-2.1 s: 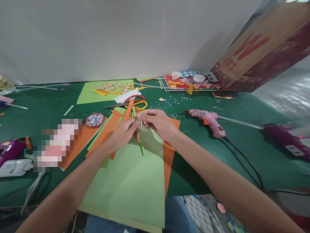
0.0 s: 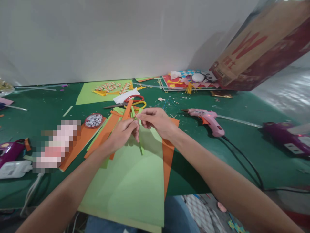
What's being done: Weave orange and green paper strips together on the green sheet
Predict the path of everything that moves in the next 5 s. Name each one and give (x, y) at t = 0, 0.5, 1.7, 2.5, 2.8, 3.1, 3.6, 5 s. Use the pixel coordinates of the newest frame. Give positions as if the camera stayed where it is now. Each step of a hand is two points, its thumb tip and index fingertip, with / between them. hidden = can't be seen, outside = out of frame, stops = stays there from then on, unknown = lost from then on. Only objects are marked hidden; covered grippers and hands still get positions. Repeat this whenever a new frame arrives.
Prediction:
long light green paper strip: (137, 119) (135, 123) (132, 127) (130, 130) (131, 133) (132, 133) (132, 132) (134, 128)
right hand: (134, 116)/(141, 122) (133, 115)/(145, 121) (133, 117)/(143, 122) (132, 118)/(143, 122) (134, 116)/(147, 121) (134, 115)/(148, 120) (133, 119)/(144, 122) (133, 118)/(146, 123)

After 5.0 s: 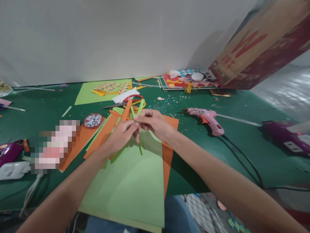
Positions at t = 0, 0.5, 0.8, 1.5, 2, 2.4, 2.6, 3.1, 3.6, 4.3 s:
long light green paper strip: (133, 127) (132, 128) (134, 126) (134, 126) (134, 125) (135, 123) (135, 122) (135, 121) (136, 119) (138, 116)

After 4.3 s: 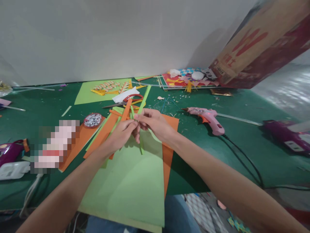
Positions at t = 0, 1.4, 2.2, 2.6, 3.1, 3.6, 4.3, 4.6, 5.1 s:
long light green paper strip: (138, 115) (142, 108) (144, 103) (146, 102) (146, 102) (146, 101) (147, 101) (143, 97) (150, 92)
right hand: (131, 115)/(143, 122) (133, 112)/(147, 121) (134, 110)/(147, 119) (135, 109)/(148, 118) (132, 112)/(147, 120) (133, 111)/(148, 119) (134, 110)/(148, 119) (132, 113)/(143, 121) (135, 110)/(147, 116)

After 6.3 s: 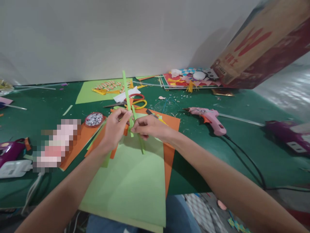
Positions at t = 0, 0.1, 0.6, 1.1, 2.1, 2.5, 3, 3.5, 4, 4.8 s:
long light green paper strip: (128, 104) (127, 104) (123, 103) (122, 106) (142, 94) (144, 96) (150, 100) (144, 114) (131, 132) (132, 135)
left hand: (131, 112)/(130, 118) (130, 112)/(130, 118) (129, 110)/(127, 117) (127, 109)/(125, 115) (137, 119)/(134, 126) (136, 119)/(132, 126) (138, 122)/(133, 129) (123, 137)/(116, 148) (106, 160)/(99, 173) (140, 125)/(136, 132)
right hand: (129, 132)/(137, 132) (129, 132)/(137, 132) (129, 132)/(136, 134) (128, 132)/(136, 134) (136, 116)/(143, 118) (138, 126)/(142, 126) (142, 125)/(145, 126) (148, 120)/(154, 123) (150, 118)/(149, 115) (137, 125)/(142, 125)

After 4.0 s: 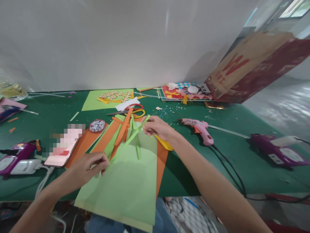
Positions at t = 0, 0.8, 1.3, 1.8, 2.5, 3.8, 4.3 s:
left hand: (109, 161)/(102, 172) (137, 134)/(134, 140) (137, 135)/(135, 139) (137, 134)/(136, 139) (136, 134)/(133, 139) (138, 136)/(138, 141) (135, 135)/(133, 143)
right hand: (146, 128)/(145, 125) (135, 134)/(139, 133) (131, 135)/(136, 136) (133, 134)/(137, 135) (133, 134)/(134, 132) (133, 135)/(139, 135) (131, 137)/(136, 135)

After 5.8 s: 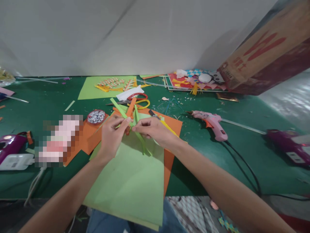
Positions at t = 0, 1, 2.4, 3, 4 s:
long light green paper strip: (132, 126) (135, 128) (134, 128) (132, 127) (137, 117)
left hand: (130, 119)/(132, 128) (134, 121)/(134, 129) (134, 121)/(133, 130) (132, 119)/(133, 124) (136, 123)/(136, 120)
right hand: (130, 128)/(141, 133) (130, 126)/(143, 132) (134, 126)/(139, 129) (131, 132)/(136, 133) (136, 119)/(143, 124)

